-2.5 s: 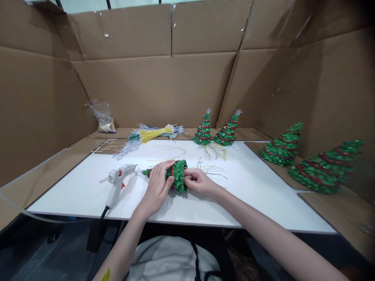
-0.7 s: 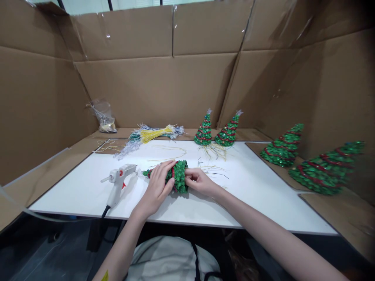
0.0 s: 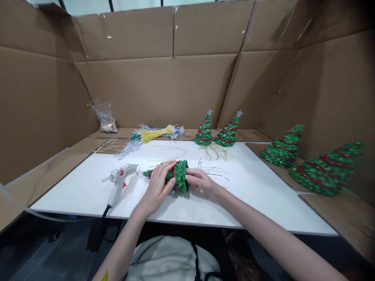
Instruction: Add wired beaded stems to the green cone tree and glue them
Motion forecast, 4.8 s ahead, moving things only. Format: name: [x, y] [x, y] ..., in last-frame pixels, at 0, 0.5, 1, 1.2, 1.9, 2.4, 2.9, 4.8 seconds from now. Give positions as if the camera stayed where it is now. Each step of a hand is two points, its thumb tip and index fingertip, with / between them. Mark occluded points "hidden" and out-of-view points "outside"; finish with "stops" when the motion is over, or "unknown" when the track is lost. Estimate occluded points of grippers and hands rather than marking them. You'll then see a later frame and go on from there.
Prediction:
left hand: [175, 179]/[178, 164] [175, 179]/[178, 163] [175, 179]/[178, 163] [175, 179]/[178, 164] [175, 178]/[179, 163] [176, 178]/[179, 163] [170, 180]/[174, 168] [170, 192]/[179, 183]

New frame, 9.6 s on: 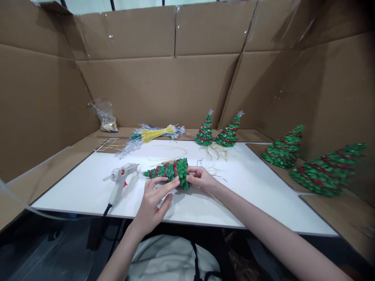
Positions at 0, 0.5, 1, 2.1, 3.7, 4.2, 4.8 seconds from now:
left hand: [169, 195]/[179, 182] [171, 197]/[183, 183] [172, 197]/[184, 183] [167, 154]/[170, 167] unknown

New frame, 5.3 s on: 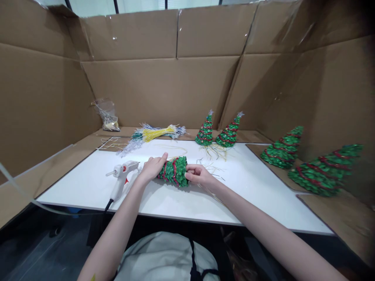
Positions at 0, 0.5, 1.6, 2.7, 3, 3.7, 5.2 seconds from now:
thin gold wire stem: hidden hidden hidden [176, 130] [159, 122] [136, 155] [139, 167]
left hand: [167, 154]/[167, 165] [173, 150]/[170, 155] [169, 158]/[167, 155] [172, 135]/[168, 135] [167, 140]/[166, 142] [165, 148]/[170, 161] [169, 157]/[169, 171]
right hand: [184, 174]/[186, 177] [184, 175]/[186, 177] [184, 174]/[185, 176] [185, 172]/[186, 176] [186, 170]/[185, 174] [184, 169]/[185, 173] [185, 183]/[191, 180]

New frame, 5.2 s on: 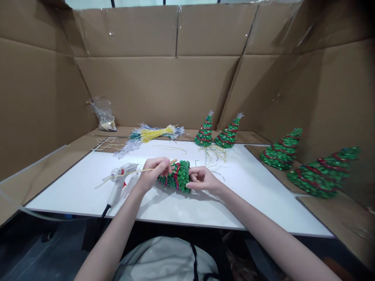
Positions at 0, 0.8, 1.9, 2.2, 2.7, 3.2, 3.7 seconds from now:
green cone tree with red garland: [176, 177] [177, 179] [177, 180] [177, 180] [178, 181] [180, 181] [181, 184]
thin gold wire stem: [138, 171] [138, 175] [140, 176] [141, 176] [141, 176] [148, 178] [152, 182]
left hand: [170, 160]/[169, 175] [172, 162]/[171, 177] [174, 162]/[173, 177] [175, 162]/[174, 177] [175, 163]/[173, 177] [181, 160]/[176, 176] [190, 164]/[187, 173]
right hand: [186, 188]/[193, 184] [188, 194]/[192, 187] [212, 172]/[194, 185] [215, 154]/[200, 158] [190, 169]/[193, 178] [189, 170]/[198, 182] [189, 172]/[194, 181]

